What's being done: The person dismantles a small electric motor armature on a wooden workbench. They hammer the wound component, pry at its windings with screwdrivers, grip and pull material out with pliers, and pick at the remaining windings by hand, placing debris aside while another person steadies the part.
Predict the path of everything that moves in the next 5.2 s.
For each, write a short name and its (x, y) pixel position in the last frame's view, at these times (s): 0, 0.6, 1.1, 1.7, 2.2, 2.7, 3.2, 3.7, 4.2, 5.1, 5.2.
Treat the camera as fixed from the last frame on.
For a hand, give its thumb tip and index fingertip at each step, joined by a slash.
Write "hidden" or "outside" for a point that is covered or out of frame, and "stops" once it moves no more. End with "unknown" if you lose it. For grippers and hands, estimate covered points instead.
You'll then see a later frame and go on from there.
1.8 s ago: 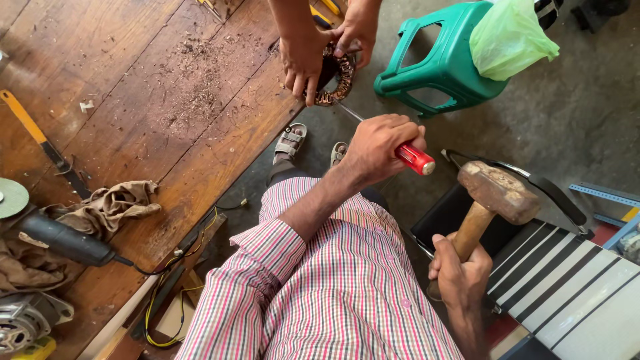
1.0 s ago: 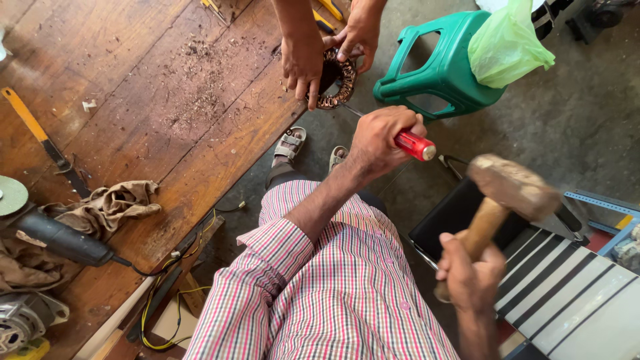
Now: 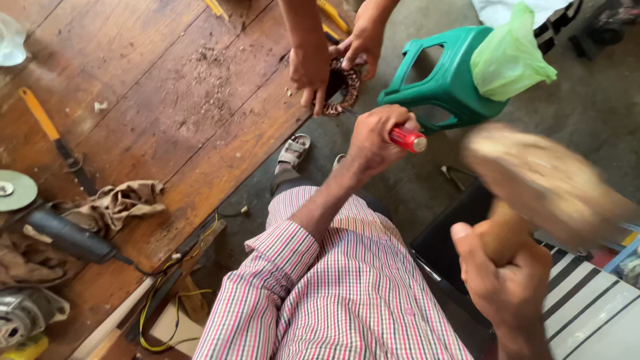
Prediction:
red-handled screwdriver: (395, 135) (403, 133) (395, 176) (402, 169) (401, 160) (402, 138) (391, 117) (404, 121) (405, 130) (382, 103) (368, 83)
wooden-handled hammer: (518, 215) (460, 208) (435, 205) (444, 217) (419, 223) (446, 220) (479, 160) (549, 203) (454, 166) (484, 190) (468, 201)
left hand: (416, 134)/(406, 129) (404, 140)/(416, 129) (411, 178)/(406, 173) (419, 167)/(408, 163) (411, 170)/(409, 156) (421, 142)/(407, 138) (413, 121)/(398, 115) (419, 127)/(410, 120) (416, 135)/(410, 124) (399, 106)/(392, 107) (391, 81)/(379, 91)

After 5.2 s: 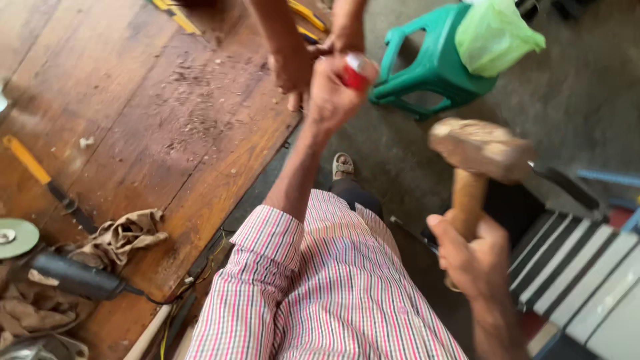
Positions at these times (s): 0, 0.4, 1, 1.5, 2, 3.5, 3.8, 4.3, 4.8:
red-handled screwdriver: (351, 77) (374, 103) (420, 166) (411, 152) (411, 148) (412, 123) (408, 119) (406, 124) (397, 112)
wooden-handled hammer: (472, 182) (467, 228) (443, 226) (425, 225) (422, 223) (559, 187) (591, 186) (480, 154) (470, 213)
left hand: (375, 71)/(364, 84) (389, 121)/(383, 122) (436, 168)/(422, 166) (423, 167)/(422, 156) (423, 158)/(423, 148) (420, 133)/(416, 123) (413, 131)/(410, 120) (409, 127)/(405, 117) (413, 103)/(401, 107)
right hand: (438, 225)/(444, 236) (422, 257)/(425, 265) (411, 260)/(415, 268) (403, 263)/(408, 272) (401, 262)/(406, 272) (478, 205)/(485, 218) (489, 210)/(491, 229) (443, 209)/(454, 226) (427, 245)/(431, 253)

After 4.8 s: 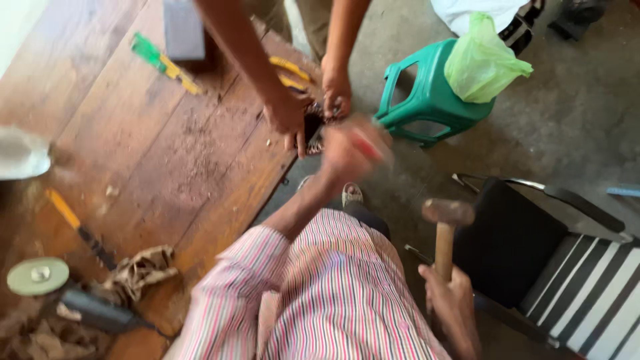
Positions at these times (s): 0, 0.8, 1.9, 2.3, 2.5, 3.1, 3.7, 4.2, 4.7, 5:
red-handled screwdriver: (360, 146) (192, 209) (141, 196) stops
wooden-handled hammer: (445, 235) (271, 198) (214, 184) stops
round motor stator with copper windings: (318, 126) (318, 126) (318, 126) (318, 126) (290, 69) (300, 141) (282, 164) (270, 152) stops
left hand: (384, 135)/(374, 139) (191, 214)/(187, 201) (225, 154)/(212, 137) (211, 93)/(183, 70) (242, 80)/(206, 49) (254, 140)/(233, 127) (248, 155)/(238, 173) (261, 143)/(217, 145) (282, 158)/(235, 129) (254, 127)/(225, 126)
right hand: (424, 270)/(429, 278) (294, 215)/(287, 202) (317, 165)/(323, 150) (271, 90)/(285, 28) (276, 79)/(296, 26) (299, 130)/(298, 89) (246, 134)/(256, 113) (243, 118)/(253, 120) (258, 75)/(265, 49) (262, 76)/(266, 58)

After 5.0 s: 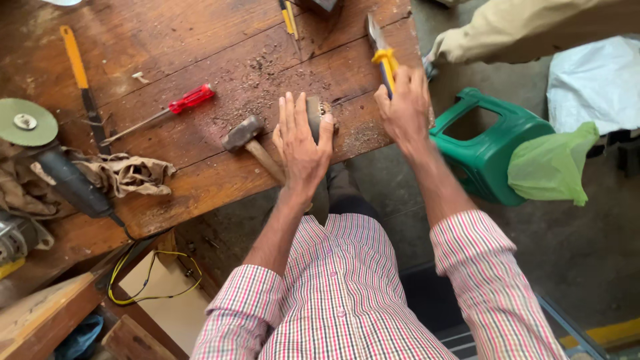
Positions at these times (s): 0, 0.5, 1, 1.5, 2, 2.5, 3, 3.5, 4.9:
round motor stator with copper windings: (316, 119) (323, 119) (316, 120) (304, 121) (292, 108) (316, 122) (310, 121) (310, 107) (306, 116)
yellow-handled pliers: (385, 58) (358, 179) (352, 175) (335, 165) (313, 140) (334, 140) (319, 140) (315, 128) (351, 135)
left hand: (329, 117)/(300, 91) (331, 117)/(329, 100) (327, 106)/(323, 104) (320, 87)/(313, 89) (276, 55)/(274, 63) (299, 73)/(296, 74) (285, 74)/(285, 72) (298, 125)/(268, 111) (291, 54)/(295, 67)
right hand: (373, 74)/(391, 58) (356, 204)/(358, 200) (352, 196)/(365, 179) (334, 190)/(341, 179) (314, 173)/(324, 162) (341, 180)/(347, 180) (326, 177)/(337, 168) (311, 167)/(314, 170) (381, 158)/(381, 152)

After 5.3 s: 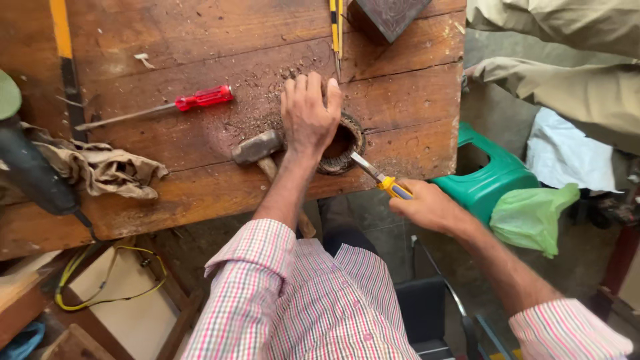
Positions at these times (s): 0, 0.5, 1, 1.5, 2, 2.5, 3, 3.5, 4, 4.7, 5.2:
round motor stator with copper windings: (336, 142) (332, 146) (331, 152) (337, 182) (340, 174) (341, 170) (344, 173) (347, 177) stops
yellow-handled pliers: (387, 184) (373, 194) (356, 206) (351, 225) (357, 224) (360, 224) (376, 226) (371, 222) (357, 219) (361, 223) (361, 226)
left hand: (332, 76)/(322, 87) (321, 86)/(315, 99) (342, 95)/(330, 105) (356, 127)/(346, 138) (363, 119)/(346, 130) (365, 116)/(348, 125) (372, 122)/(352, 125) (372, 126)/(361, 133) (364, 124)/(354, 135) stops
right hand: (393, 205)/(392, 198) (370, 208)/(375, 198) (357, 225)/(366, 220) (340, 220)/(353, 215) (346, 230)/(372, 219) (353, 240)/(359, 236) (376, 239)/(366, 246) (369, 235)/(369, 235) (349, 219)/(357, 212) (349, 224)/(368, 215) (355, 242)/(358, 234)

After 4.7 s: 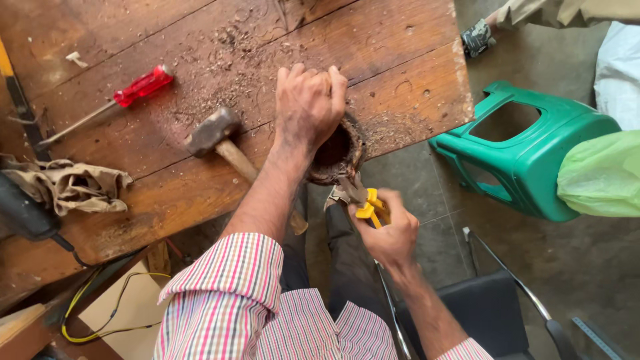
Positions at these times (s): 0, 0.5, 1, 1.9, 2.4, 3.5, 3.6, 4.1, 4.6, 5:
round motor stator with copper windings: (334, 150) (338, 149) (333, 152) (337, 150) (356, 143) (340, 131) (339, 130) (339, 129) (343, 138) (336, 142)
yellow-handled pliers: (368, 205) (370, 209) (374, 200) (367, 202) (393, 186) (340, 211) (340, 212) (347, 203) (356, 197) (360, 196)
left hand: (336, 71)/(328, 100) (340, 71)/(332, 95) (338, 72)/(329, 99) (336, 74)/(325, 88) (368, 107)/(352, 109) (346, 140)/(332, 129) (342, 139)/(327, 129) (342, 143)/(325, 135) (378, 100)/(361, 86) (385, 71)/(370, 66)
right hand: (352, 209)/(376, 195) (364, 230)/(369, 221) (384, 218)/(368, 221) (364, 207)/(382, 187) (380, 212)/(390, 195) (339, 248)/(311, 215) (336, 249)/(308, 215) (339, 231)/(327, 204) (340, 212)/(342, 227) (352, 219)/(365, 220)

